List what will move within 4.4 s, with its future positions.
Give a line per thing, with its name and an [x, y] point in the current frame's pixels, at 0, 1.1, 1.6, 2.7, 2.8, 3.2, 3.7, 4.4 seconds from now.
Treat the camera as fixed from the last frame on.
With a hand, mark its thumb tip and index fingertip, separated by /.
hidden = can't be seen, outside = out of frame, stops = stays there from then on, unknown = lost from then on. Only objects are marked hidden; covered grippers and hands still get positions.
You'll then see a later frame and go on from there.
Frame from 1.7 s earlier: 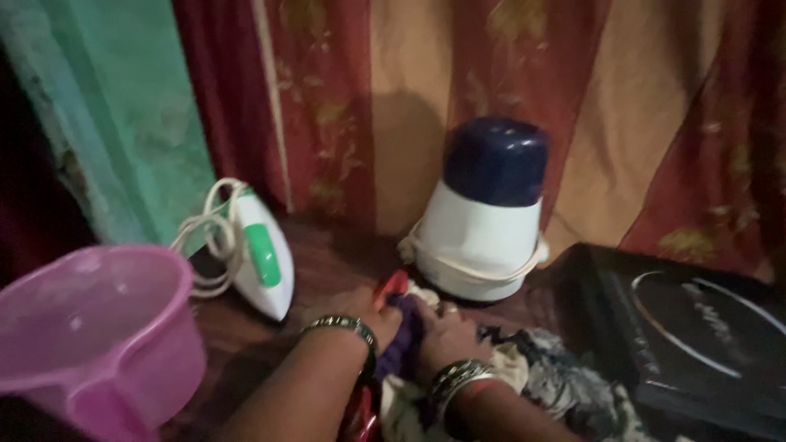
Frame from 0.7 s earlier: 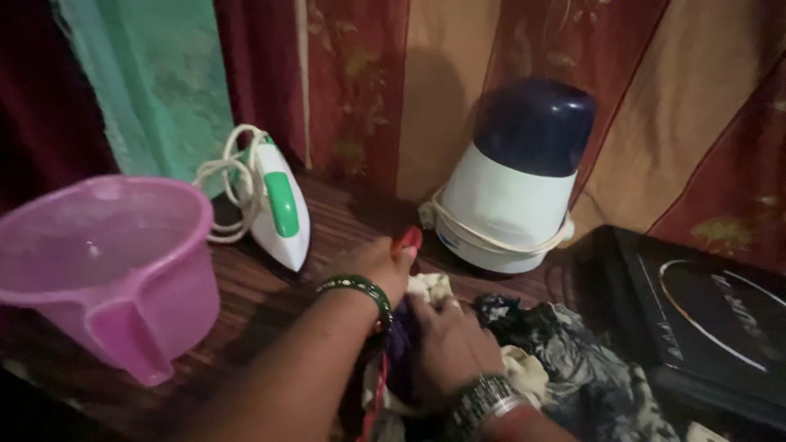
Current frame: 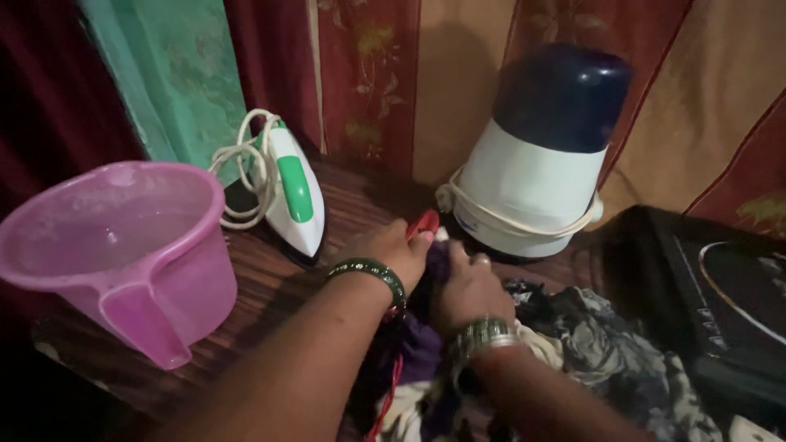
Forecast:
purple and cream cloth: [420, 331] [418, 355] [417, 356] [417, 352] [419, 325] [408, 376] [425, 342] [388, 222]
left hand: [427, 233]/[404, 241] [429, 234]/[401, 243] [425, 232]/[399, 238] [425, 235]/[396, 242] [425, 236]/[400, 246] [426, 237]/[404, 251] [440, 254]/[406, 251] [386, 260]/[382, 267]
right hand: [453, 288]/[458, 242] [446, 297]/[444, 257] [449, 317]/[433, 278] [451, 290]/[445, 255] [447, 253]/[451, 239] [434, 343]/[437, 306] [455, 324]/[442, 291] [370, 220]/[403, 195]

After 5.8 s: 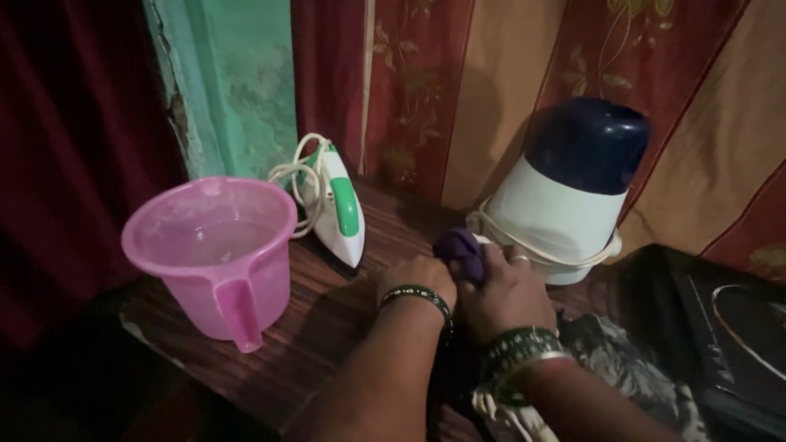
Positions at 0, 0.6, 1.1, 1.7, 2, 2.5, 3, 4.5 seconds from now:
purple and cream cloth: [464, 276] [480, 339] [500, 375] [472, 379] [501, 322] [478, 316] [498, 335] [411, 316]
left hand: [440, 273]/[435, 278] [460, 293]/[440, 280] [468, 298]/[445, 280] [492, 275]/[443, 281] [442, 260]/[417, 210] [438, 259]/[415, 207] [479, 248]/[440, 227] [450, 267]/[461, 264]
right hand: [458, 265]/[485, 242] [505, 283]/[512, 257] [518, 309]/[523, 294] [501, 366]/[491, 325] [507, 269]/[505, 225] [487, 279]/[482, 236] [500, 272]/[507, 245] [467, 263]/[491, 263]

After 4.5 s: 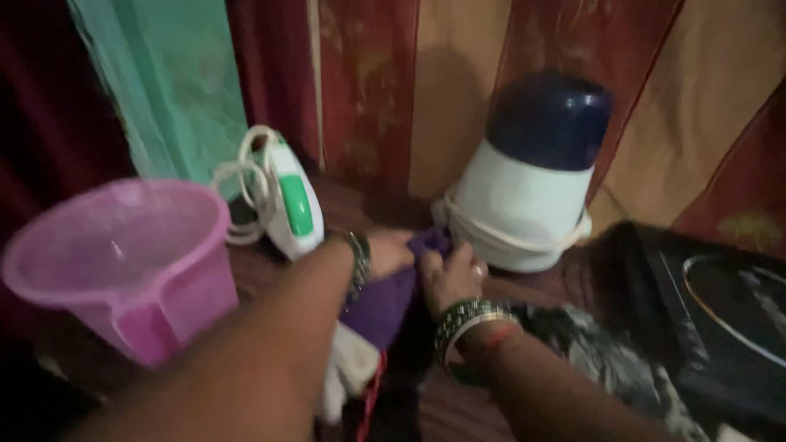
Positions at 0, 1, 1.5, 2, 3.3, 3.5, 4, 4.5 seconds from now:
red and dark maroon clothes iron: [405, 319] [399, 314] [399, 313] [390, 321] [403, 314] [428, 322] [441, 321] [393, 334]
purple and cream cloth: [375, 313] [328, 301] [317, 294] [321, 306] [359, 291] [389, 250] [779, 210] [504, 316]
left hand: [413, 259]/[426, 254] [388, 257]/[405, 245] [364, 224]/[361, 222] [389, 265]/[393, 266] [373, 240]/[354, 220] [411, 143]/[396, 144] [575, 233]/[532, 163] [415, 264]/[405, 260]
right hand: [431, 253]/[458, 251] [424, 256]/[423, 247] [432, 266]/[424, 259] [419, 270]/[425, 256] [415, 243]/[441, 236] [490, 178]/[464, 184] outside [416, 270]/[431, 230]

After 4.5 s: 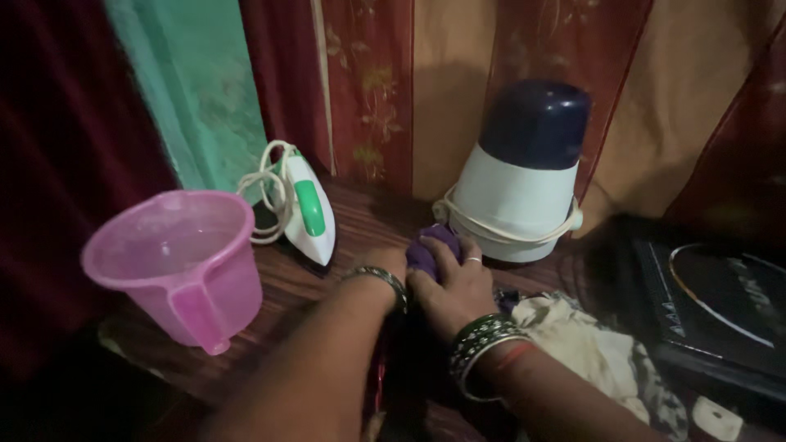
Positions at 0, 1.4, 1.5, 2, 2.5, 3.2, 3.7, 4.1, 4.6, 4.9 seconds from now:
red and dark maroon clothes iron: [399, 331] [406, 314] [402, 317] [405, 301] [404, 299] [395, 313] [404, 296] [405, 293] [403, 297] [396, 311]
purple and cream cloth: [491, 307] [487, 352] [525, 341] [515, 352] [515, 361] [504, 348] [499, 368] [490, 370] [486, 372] [509, 348]
left hand: [414, 265]/[406, 262] [404, 252]/[395, 252] [407, 256]/[394, 255] [406, 246]/[394, 253] [412, 246]/[400, 253] [427, 246]/[405, 256] [430, 250]/[414, 256] stops
right hand: [411, 268]/[425, 234] [427, 229]/[434, 218] [435, 241]/[447, 220] [454, 375]/[441, 346] [440, 338]/[436, 309] [452, 313]/[461, 291] [433, 326]/[442, 300] [427, 343]/[430, 323] [424, 346]/[425, 315] [458, 294]/[461, 276]

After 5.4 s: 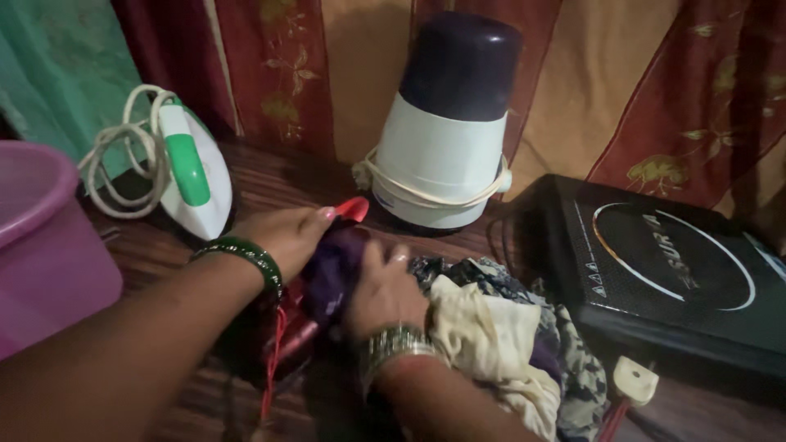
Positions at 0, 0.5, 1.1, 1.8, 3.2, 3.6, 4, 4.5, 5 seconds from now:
red and dark maroon clothes iron: [301, 289] [314, 263] [311, 264] [303, 292] [299, 232] [221, 241] [192, 273] [202, 261] [223, 261]
purple and cream cloth: [424, 313] [414, 340] [413, 331] [425, 294] [419, 314] [409, 313] [276, 267] [260, 262] [315, 278]
left hand: [327, 213]/[317, 235] [329, 214]/[319, 228] [329, 217]/[319, 229] [321, 259]/[321, 229] [267, 159]/[263, 177] [165, 195]/[167, 212] [169, 206]/[164, 212] [182, 212]/[175, 222] [250, 74]/[240, 105]
right hand: [375, 268]/[380, 246] [364, 291]/[365, 268] [342, 329]/[341, 282] [397, 220]/[398, 230] [436, 253]/[426, 247] [415, 239]/[416, 230] [270, 152]/[273, 153] [224, 153]/[251, 163] [253, 195]/[274, 221]

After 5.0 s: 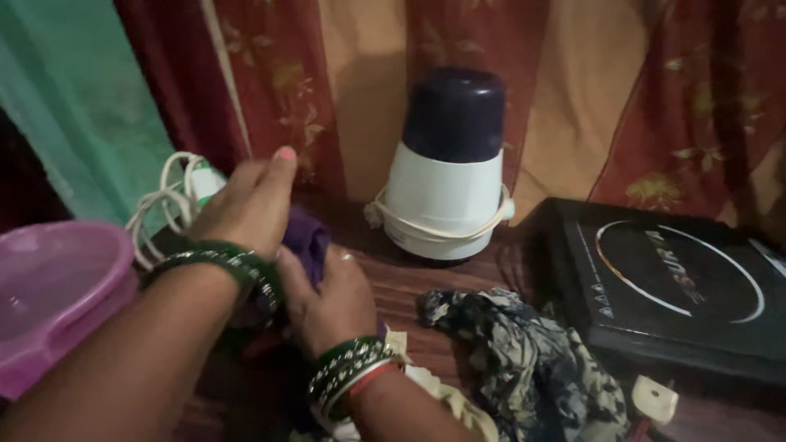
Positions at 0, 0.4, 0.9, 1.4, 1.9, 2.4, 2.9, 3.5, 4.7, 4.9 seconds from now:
red and dark maroon clothes iron: [252, 307] [286, 266] [277, 272] [275, 273] [279, 278] [278, 283] [281, 282] [278, 284] [271, 272] [275, 276]
purple and cream cloth: [332, 319] [373, 358] [373, 365] [331, 361] [326, 370] [444, 334] [477, 303] [533, 239] [535, 257] [535, 257]
dark floral patterned cloth: [534, 362] [534, 362] [534, 362] [534, 362] [534, 362] [534, 362] [534, 362] [534, 362] [481, 361] [473, 368]
left hand: [269, 148]/[261, 170] [262, 177]/[275, 162] [262, 164]/[282, 166] [252, 175]/[268, 174] [244, 180]/[262, 169] [242, 164]/[262, 165] [246, 166]/[268, 171] [245, 166]/[271, 174] [256, 172]/[275, 185] [256, 185]/[273, 187]
right hand: [276, 251]/[294, 269] [280, 363]/[308, 306] [274, 348]/[306, 301] [311, 272]/[345, 248] [315, 274]/[334, 272] [429, 236]/[434, 214] [432, 348]/[424, 296] [491, 295]/[503, 287] [322, 283]/[319, 264] [313, 333]/[321, 295]

